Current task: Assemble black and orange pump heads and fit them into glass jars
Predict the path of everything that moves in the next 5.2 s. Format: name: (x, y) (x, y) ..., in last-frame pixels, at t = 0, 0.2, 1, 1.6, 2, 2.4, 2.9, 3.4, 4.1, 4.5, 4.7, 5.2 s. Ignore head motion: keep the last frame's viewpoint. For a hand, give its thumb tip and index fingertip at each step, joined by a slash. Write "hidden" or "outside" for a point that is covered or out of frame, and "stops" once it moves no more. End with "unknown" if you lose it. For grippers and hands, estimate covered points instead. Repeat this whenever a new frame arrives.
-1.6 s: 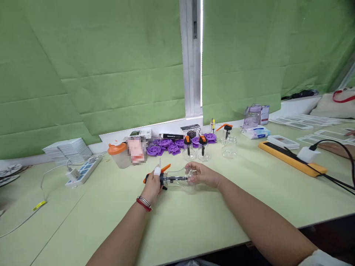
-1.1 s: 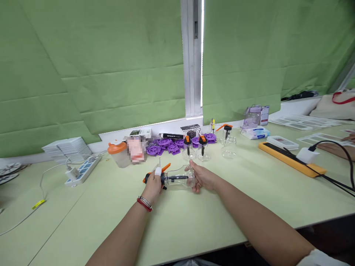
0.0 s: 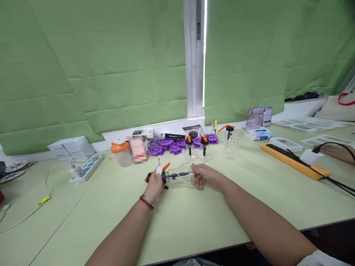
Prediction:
right hand: (191, 165)/(190, 176) (191, 162)/(188, 171) (193, 173)/(186, 169) (190, 183)/(184, 162) (192, 187)/(184, 164) (190, 184)/(184, 165) (190, 163)/(184, 165) (189, 170)/(185, 173) (190, 168)/(185, 163) (190, 163)/(186, 172) (189, 173)/(185, 161) (190, 170)/(185, 164)

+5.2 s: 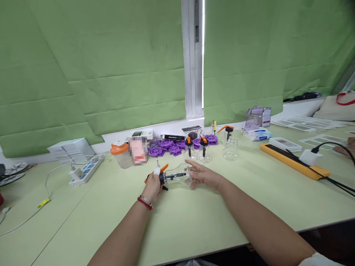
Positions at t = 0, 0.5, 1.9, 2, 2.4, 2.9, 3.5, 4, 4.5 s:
clear glass jar: (179, 176) (179, 175) (179, 174) (179, 174) (180, 174) (180, 174) (173, 154) stops
black and orange pump head: (161, 177) (162, 177) (162, 178) (162, 177) (163, 177) (166, 171) (173, 145) stops
black and orange pump head: (150, 180) (150, 180) (150, 179) (150, 179) (150, 179) (158, 183) (154, 179) (155, 181) (155, 183)
left hand: (159, 167)/(165, 173) (160, 166)/(166, 173) (160, 166)/(165, 173) (160, 167)/(166, 173) (160, 167)/(165, 174) (160, 166)/(164, 171) (157, 180)/(156, 173) (161, 177)/(153, 173) (158, 191)/(163, 178)
right hand: (189, 171)/(185, 165) (189, 170)/(185, 165) (188, 174)/(184, 161) (188, 172)/(184, 162) (187, 168)/(184, 166) (180, 186)/(180, 164) (171, 162)/(179, 153) (206, 152)/(209, 143) (224, 154)/(236, 149)

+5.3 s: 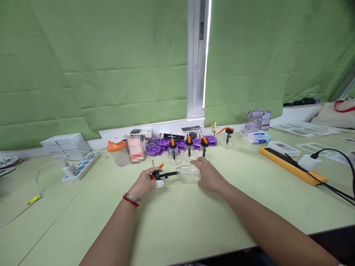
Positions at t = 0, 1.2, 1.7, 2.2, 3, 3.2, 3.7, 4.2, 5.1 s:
black and orange pump head: (157, 175) (164, 178) (163, 179) (165, 179) (165, 178) (163, 177) (163, 178) (162, 177) (160, 176)
clear glass jar: (190, 174) (185, 178) (182, 179) (183, 177) (182, 177) (179, 175) stops
left hand: (165, 183)/(163, 172) (173, 182)/(172, 176) (165, 168)/(169, 174) (166, 169)/(169, 173) (165, 168)/(169, 175) (161, 167)/(166, 174) (162, 167)/(167, 173) (160, 167)/(166, 173) (158, 166)/(165, 171)
right hand: (204, 181)/(191, 163) (187, 189)/(186, 168) (185, 193)/(185, 170) (190, 165)/(186, 164) (191, 164)/(185, 170) (188, 176)/(186, 158) (189, 174)/(186, 160) (189, 175)/(186, 160) (189, 170)/(184, 165)

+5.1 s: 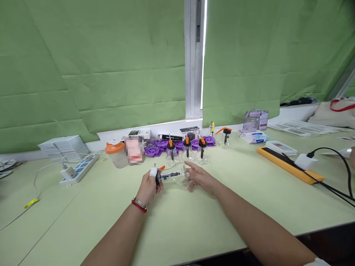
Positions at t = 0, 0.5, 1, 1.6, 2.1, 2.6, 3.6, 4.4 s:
clear glass jar: (172, 156) (172, 156) (172, 156) (172, 156) (172, 156) (172, 156) (172, 156) (162, 166)
black and orange pump head: (171, 145) (171, 145) (171, 145) (171, 145) (171, 145) (171, 145) (171, 145) (160, 155)
black and orange pump head: (158, 177) (159, 177) (158, 177) (161, 179) (170, 176) (226, 142) (216, 141) (216, 141)
clear glass jar: (175, 174) (175, 175) (174, 175) (177, 179) (181, 180) (223, 154) (214, 153) (214, 153)
left hand: (156, 167)/(164, 172) (157, 167)/(164, 172) (156, 167)/(163, 172) (159, 169)/(163, 175) (167, 177)/(159, 160) (159, 172)/(152, 162) (162, 178)/(154, 171) (166, 166)/(154, 153)
right hand: (187, 170)/(182, 165) (185, 177)/(183, 161) (184, 174)/(181, 163) (185, 167)/(181, 172) (178, 195)/(177, 170) (217, 155)/(225, 149) (199, 172)/(197, 159) (163, 175)/(165, 164)

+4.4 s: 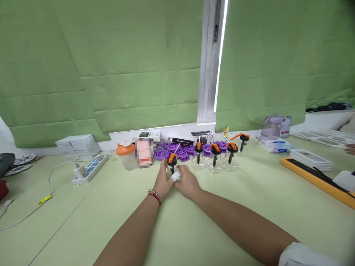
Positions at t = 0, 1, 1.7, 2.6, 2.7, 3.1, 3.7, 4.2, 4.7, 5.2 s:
clear glass jar: (174, 173) hidden (165, 207) (162, 206) (161, 206) (160, 195) (166, 183) (189, 190) (187, 184) (188, 188)
black and orange pump head: (172, 160) hidden (166, 186) (163, 185) (163, 185) (154, 179) (152, 174) (171, 186) stops
right hand: (174, 181)/(176, 169) (184, 170)/(187, 176) (184, 172)/(188, 177) (183, 175)/(186, 175) (183, 176)/(185, 174) (185, 181)/(184, 183) (184, 172)/(183, 177) (191, 180)/(191, 187) (197, 181)/(192, 171) (194, 191)/(190, 173)

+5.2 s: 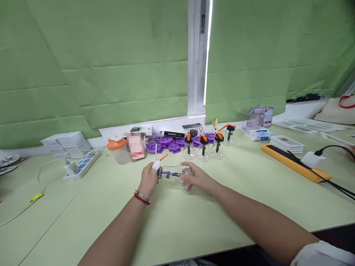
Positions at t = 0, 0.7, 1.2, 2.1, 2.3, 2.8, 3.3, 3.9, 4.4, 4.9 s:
clear glass jar: (177, 175) (179, 171) (233, 163) stops
black and orange pump head: (160, 172) (154, 172) (153, 170) (165, 159) (165, 171) (168, 178) stops
left hand: (159, 160)/(159, 171) (155, 161)/(154, 171) (152, 161)/(151, 168) (150, 162)/(151, 158) (168, 170)/(166, 162) (173, 179)/(170, 183) (170, 180)/(168, 186) stops
right hand: (182, 176)/(179, 162) (192, 177)/(183, 177) (229, 172)/(235, 161) (185, 162)/(177, 160) (181, 172)/(178, 171) (179, 178)/(179, 173) (176, 178)/(174, 175) stops

